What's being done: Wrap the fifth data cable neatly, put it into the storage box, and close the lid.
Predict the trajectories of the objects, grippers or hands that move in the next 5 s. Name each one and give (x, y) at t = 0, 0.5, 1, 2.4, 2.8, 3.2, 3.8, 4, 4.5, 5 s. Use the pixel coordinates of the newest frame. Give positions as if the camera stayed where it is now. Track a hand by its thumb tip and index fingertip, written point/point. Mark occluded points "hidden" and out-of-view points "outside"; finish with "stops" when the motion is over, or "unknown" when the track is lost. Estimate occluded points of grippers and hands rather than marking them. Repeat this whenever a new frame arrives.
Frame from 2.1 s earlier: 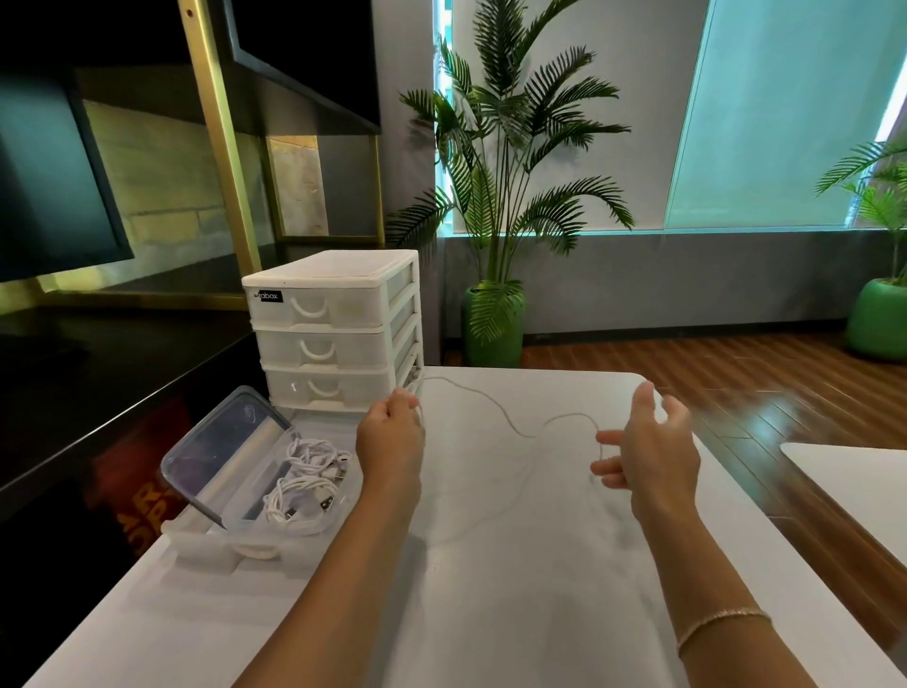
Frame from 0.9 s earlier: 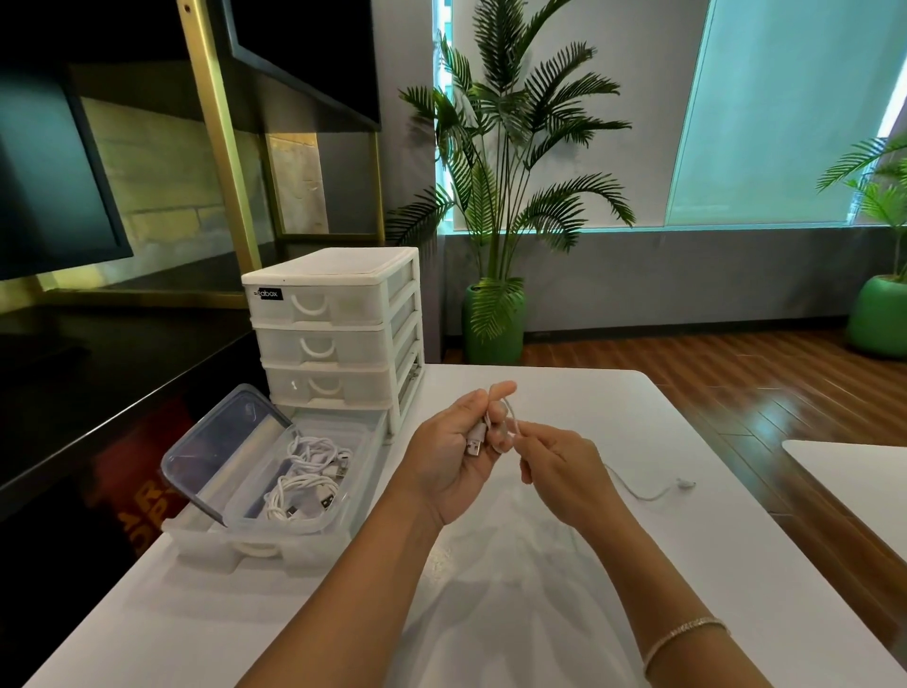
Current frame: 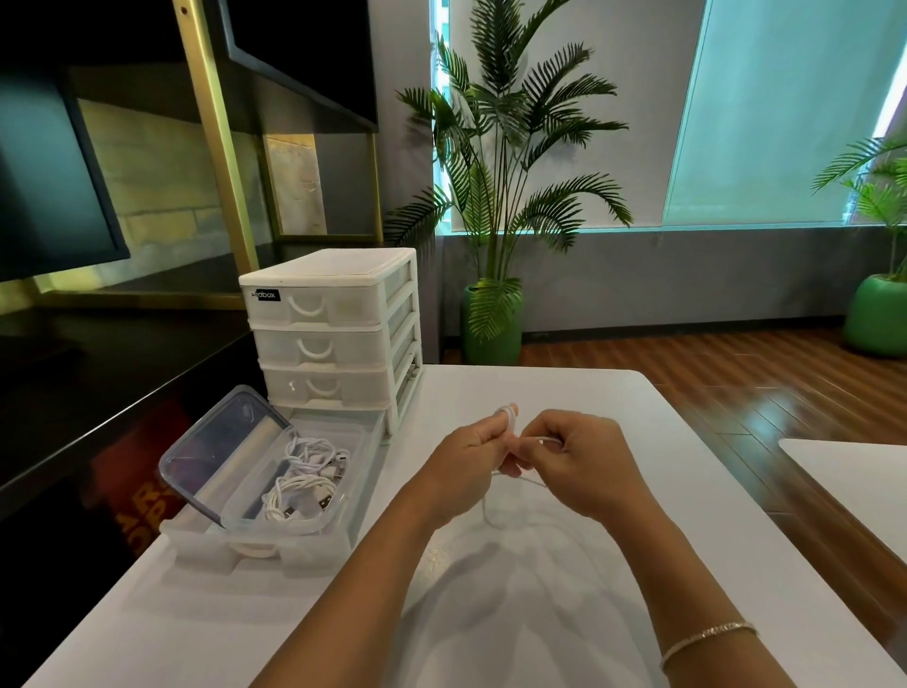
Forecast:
white USB data cable: (512, 437) (519, 436) (487, 408) (539, 452) (556, 461) (537, 460) (518, 429) (516, 435) (518, 446) (557, 472)
left hand: (513, 415)/(528, 403) (507, 417)/(526, 452) (452, 380)/(480, 385) (536, 455)/(548, 474) (552, 453)/(559, 408) (525, 432)/(532, 430) (495, 404)/(512, 419) (506, 407)/(514, 416) (504, 427)/(523, 409) (556, 451)/(566, 439)
right hand: (509, 430)/(511, 443) (539, 404)/(533, 403) (502, 425)/(497, 422) (534, 395)/(541, 412) (559, 402)/(559, 426) (522, 416)/(526, 421) (508, 443)/(503, 432) (512, 438)/(507, 443) (561, 386)/(546, 427) (585, 407)/(566, 439)

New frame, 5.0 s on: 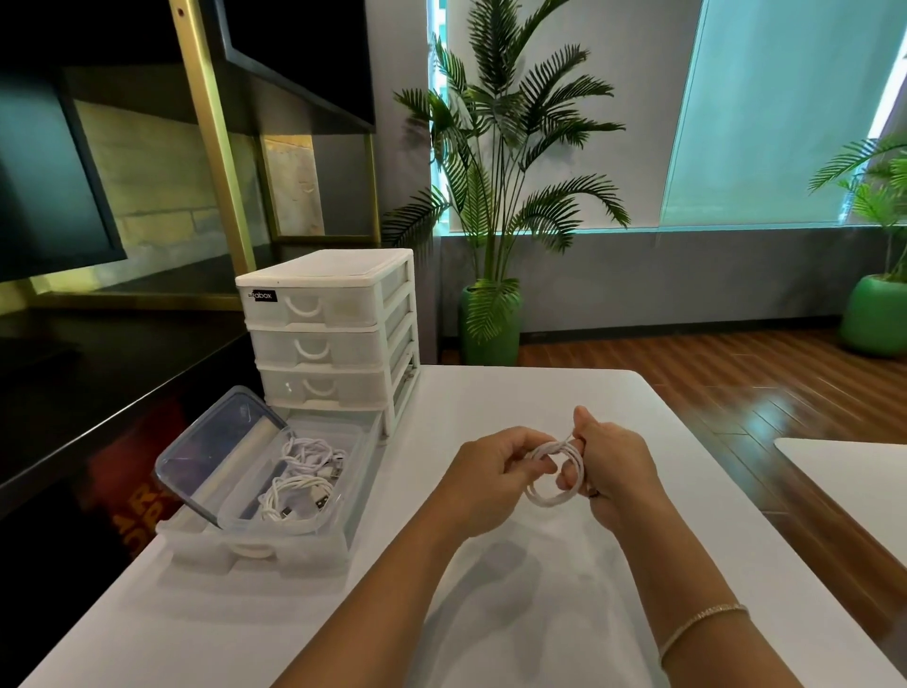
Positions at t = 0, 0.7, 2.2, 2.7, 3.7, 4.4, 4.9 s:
white USB data cable: (553, 471) (546, 476) (531, 463) (545, 478) (507, 456) stops
left hand: (552, 450)/(562, 439) (544, 440)/(545, 430) (528, 441)/(526, 439) (556, 457)/(557, 421) (505, 435)/(517, 434) (513, 418)/(503, 417) (508, 415)/(503, 419)
right hand: (580, 407)/(562, 438) (543, 418)/(544, 428) (563, 404)/(546, 435) (549, 429)/(536, 445) (515, 437)/(512, 431) (519, 446)/(509, 467) (520, 447)/(515, 464)

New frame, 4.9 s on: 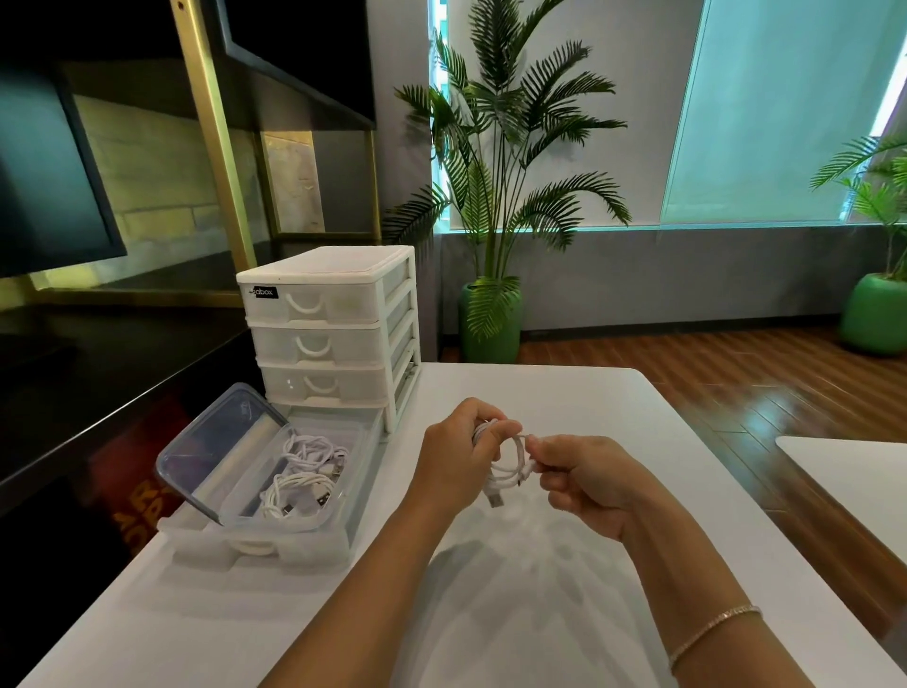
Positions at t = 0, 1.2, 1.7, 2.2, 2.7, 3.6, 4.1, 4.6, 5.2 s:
white USB data cable: (505, 460) (489, 452) (492, 441) (486, 434) (329, 421) (275, 452) (279, 456) (261, 460) (261, 460)
clear lid with gray rim: (222, 451) (222, 451) (222, 451) (222, 451) (222, 451) (222, 451) (222, 451) (254, 456) (281, 407)
left hand: (510, 413)/(506, 416) (481, 391)/(474, 394) (472, 384)/(462, 382) (456, 393)/(477, 397) (347, 384)/(355, 391) (275, 448)/(291, 455) (283, 450)/(298, 445) (219, 413)/(213, 386) (248, 387)/(250, 382)
right hand: (523, 445)/(518, 462) (496, 451)/(495, 428) (495, 454)/(490, 440) (493, 451)/(487, 437) (378, 445)/(376, 429) (319, 451)/(343, 429) (327, 452)/(345, 430) (313, 424)/(342, 415) (325, 380)/(335, 399)

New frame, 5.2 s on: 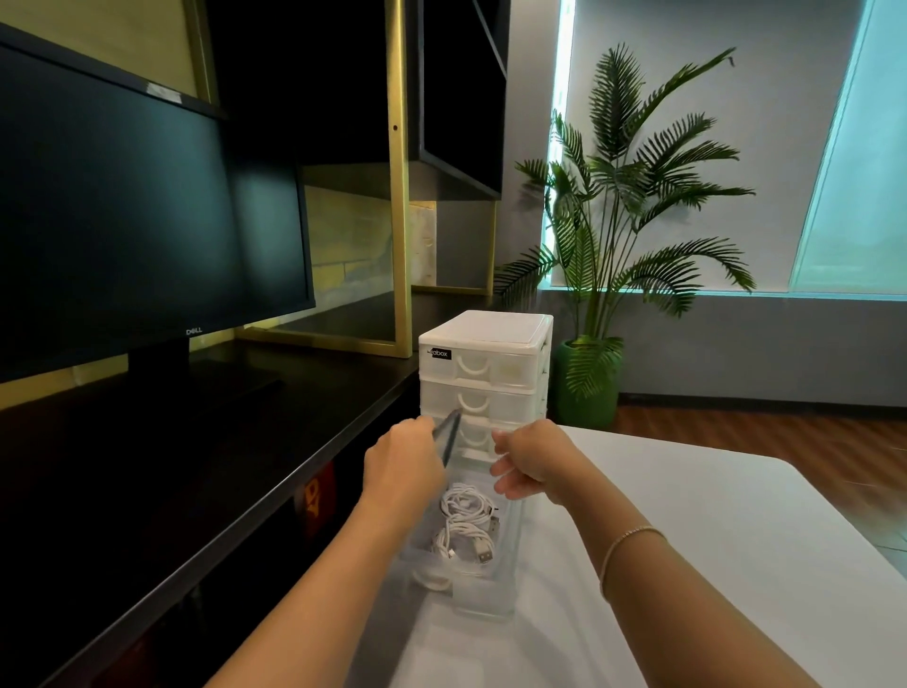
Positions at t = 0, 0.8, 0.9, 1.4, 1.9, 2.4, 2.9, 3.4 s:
clear lid with gray rim: (441, 454) (462, 506) (461, 508) (455, 502) stops
left hand: (434, 437)/(432, 431) (440, 495)/(423, 504) (440, 498)/(423, 502) (427, 488)/(419, 489) (421, 490)/(417, 489) (406, 488)/(413, 478) stops
right hand: (493, 438)/(495, 455) (501, 499)/(506, 505) (497, 504)/(505, 506) (480, 512)/(492, 507) (485, 522)/(489, 516) (484, 508)/(490, 515) (482, 507)/(486, 513) (479, 503)/(484, 508)

